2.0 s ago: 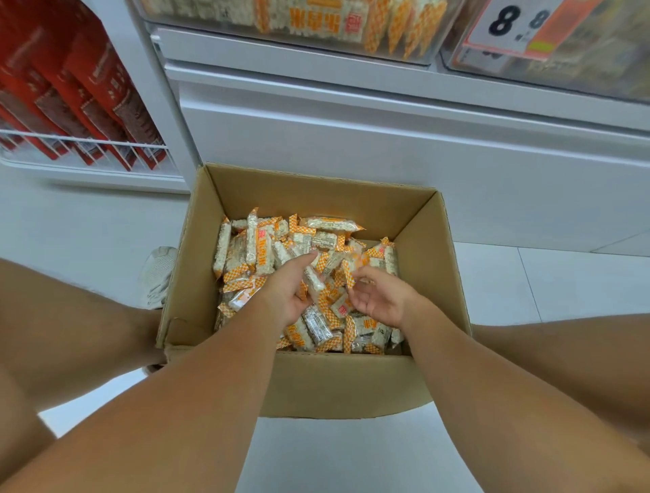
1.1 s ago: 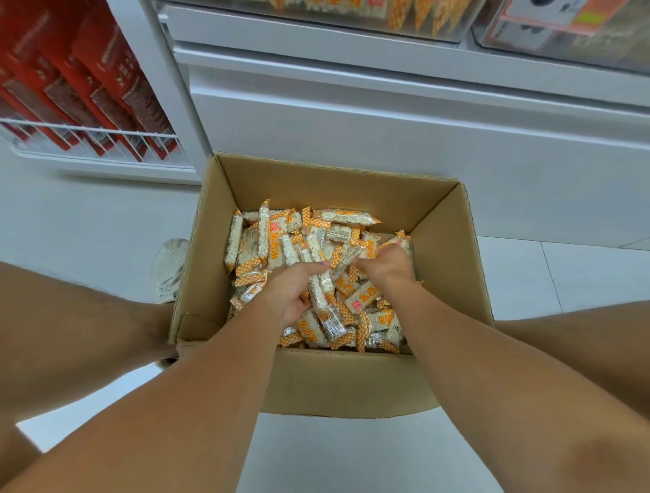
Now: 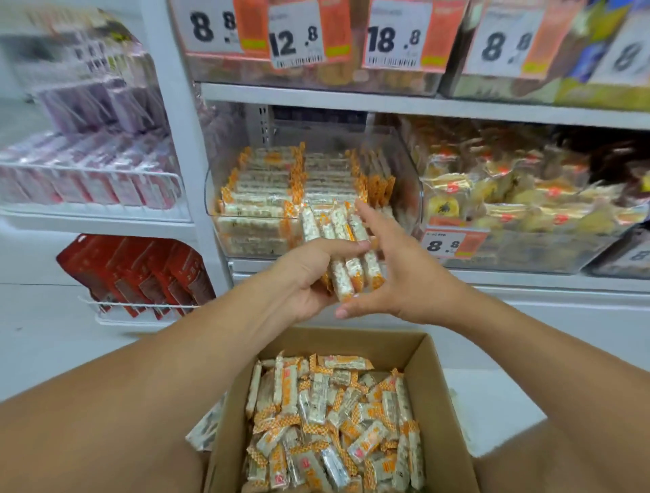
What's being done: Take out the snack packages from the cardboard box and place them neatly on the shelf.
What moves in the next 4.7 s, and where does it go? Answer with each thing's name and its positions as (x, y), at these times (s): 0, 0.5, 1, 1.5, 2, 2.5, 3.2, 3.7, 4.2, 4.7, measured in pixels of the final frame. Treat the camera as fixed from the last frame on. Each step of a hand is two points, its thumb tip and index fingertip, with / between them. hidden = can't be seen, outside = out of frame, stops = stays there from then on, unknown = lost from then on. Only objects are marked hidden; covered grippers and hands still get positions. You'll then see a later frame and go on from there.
bunch of orange-and-white snack bars: (341, 249) (354, 211) (356, 213) (351, 211) (358, 201) (392, 166) (379, 183) (384, 196) (380, 201) (382, 203)
left hand: (372, 245)/(372, 247) (381, 218)/(375, 222) (367, 191)/(378, 203) (371, 188)/(363, 204) (366, 180)/(375, 200) (333, 205)/(337, 189) (337, 210)/(336, 198) (334, 217)/(336, 198) (336, 220)/(336, 199) (337, 222)/(338, 198)
right hand: (332, 311)/(355, 197) (338, 258)/(363, 158) (345, 254)/(363, 173) (332, 253)/(364, 172) (339, 227)/(365, 172) (374, 173)/(381, 152) (371, 189)/(375, 171) (358, 202)/(369, 195) (334, 196)/(364, 189) (341, 219)/(365, 219)

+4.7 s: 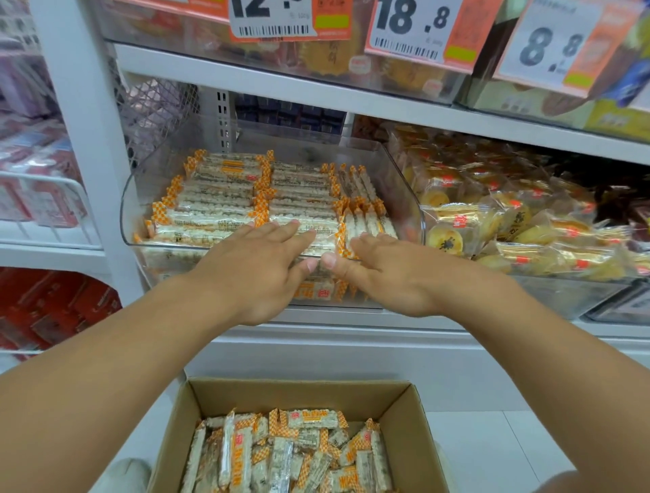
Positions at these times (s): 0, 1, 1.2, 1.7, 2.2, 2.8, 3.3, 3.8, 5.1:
bunch of orange-and-white snack bars: hidden hidden hidden hidden hidden outside (318, 452) (254, 481) (282, 441)
left hand: (316, 259)/(316, 224) (309, 338)/(299, 324) (311, 371)/(303, 360) outside/(199, 474) (248, 478)/(196, 477) outside (344, 465)/(334, 453) outside/(251, 469) (314, 456)/(279, 432)
right hand: (326, 261)/(349, 252) (343, 288)/(384, 277) (341, 281)/(383, 276) outside/(330, 473) outside/(308, 454) outside (312, 411)/(299, 424) (252, 489)/(262, 488) (300, 457)/(302, 445)

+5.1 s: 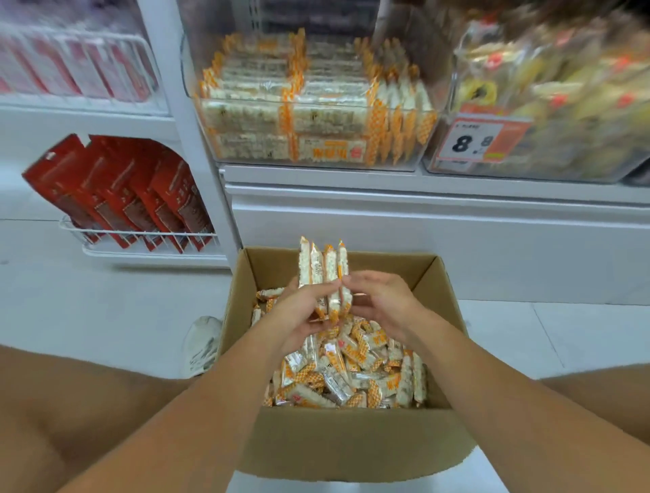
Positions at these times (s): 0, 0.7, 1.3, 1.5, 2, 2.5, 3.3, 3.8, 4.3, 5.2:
bunch of orange-and-white snack bars: (324, 278) (352, 54) (345, 46) (346, 54) (329, 56) (275, 4) (259, 31) (258, 27) (263, 31) (258, 30)
left hand: (349, 280)/(321, 281) (337, 44)/(377, 62) outside/(290, 2) outside/(330, 9) outside/(303, 23) (261, 74)/(259, 93) (264, 73)/(264, 63) (263, 75)/(264, 62) stops
right hand: (339, 286)/(340, 285) (326, 98)/(382, 22) (351, 67)/(370, 33) (356, 93)/(359, 35) (319, 84)/(332, 28) (271, 22)/outside (257, 38)/(250, 1) (260, 41)/outside (280, 31)/(268, 8) (262, 34)/outside

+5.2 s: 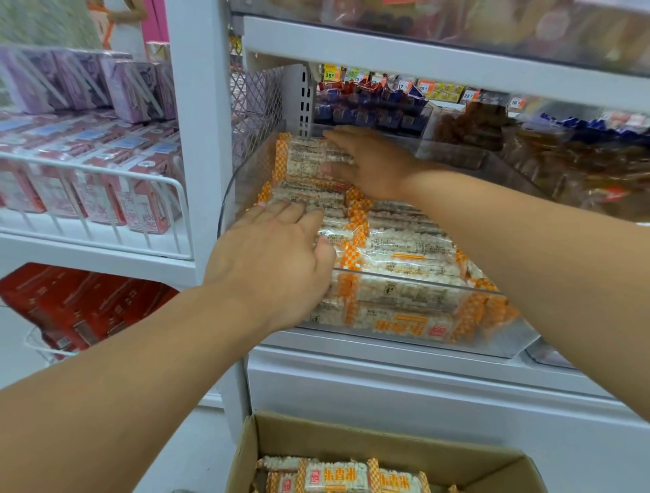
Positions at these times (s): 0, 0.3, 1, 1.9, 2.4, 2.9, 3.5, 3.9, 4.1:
left hand: (326, 234)/(321, 202) (327, 235)/(324, 206) outside outside outside outside outside outside outside
right hand: (320, 166)/(324, 127) (325, 164)/(327, 122) outside outside outside outside outside outside outside

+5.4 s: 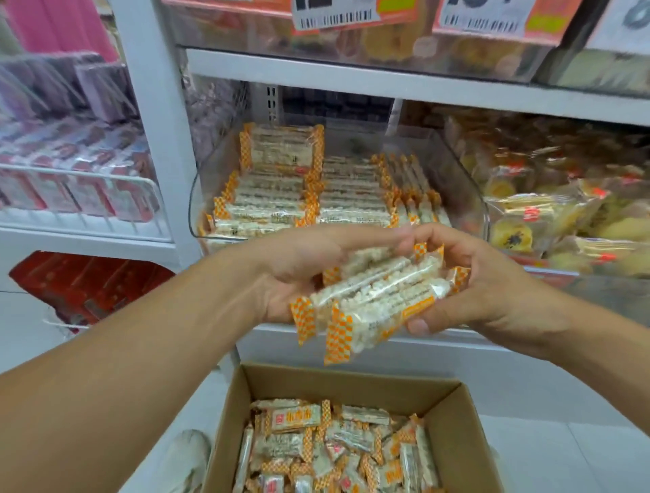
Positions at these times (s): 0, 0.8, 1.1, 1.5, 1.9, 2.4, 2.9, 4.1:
bunch of orange-and-white snack bars: (378, 297) (373, 247) (351, 192) (283, 158) (262, 167) (256, 174) (269, 162) (269, 162)
left hand: (418, 249)/(437, 270) (354, 191)/(351, 205) (264, 107)/(293, 155) (276, 219)/(264, 226) (276, 221)/(263, 210) (275, 224)/(258, 200) (280, 220)/(263, 222) (323, 459)/(305, 457)
right hand: (416, 348)/(400, 265) (372, 291)/(377, 210) (351, 210)/(368, 165) (285, 168)/(304, 134) (266, 177)/(279, 136) (251, 184)/(263, 129) (264, 174)/(276, 121) outside/(320, 481)

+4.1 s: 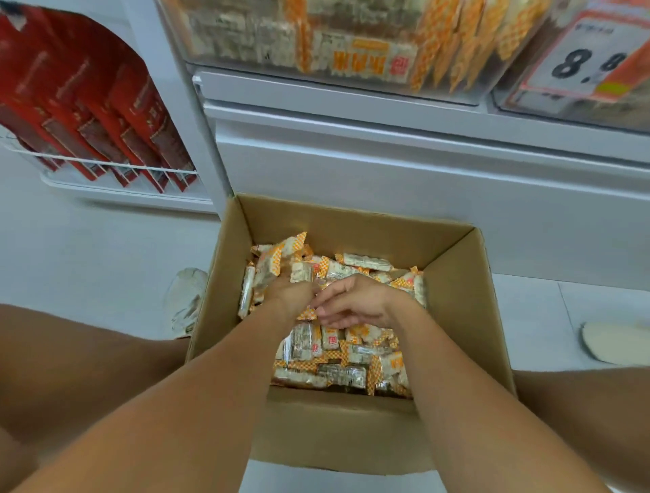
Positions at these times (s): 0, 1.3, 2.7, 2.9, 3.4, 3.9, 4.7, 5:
bunch of orange-and-white snack bars: (288, 266) (303, 290) outside outside outside outside outside outside
left hand: (322, 288)/(305, 288) (330, 282)/(315, 285) outside outside outside outside outside outside
right hand: (320, 311)/(319, 302) (372, 279)/(371, 269) outside outside outside outside outside outside

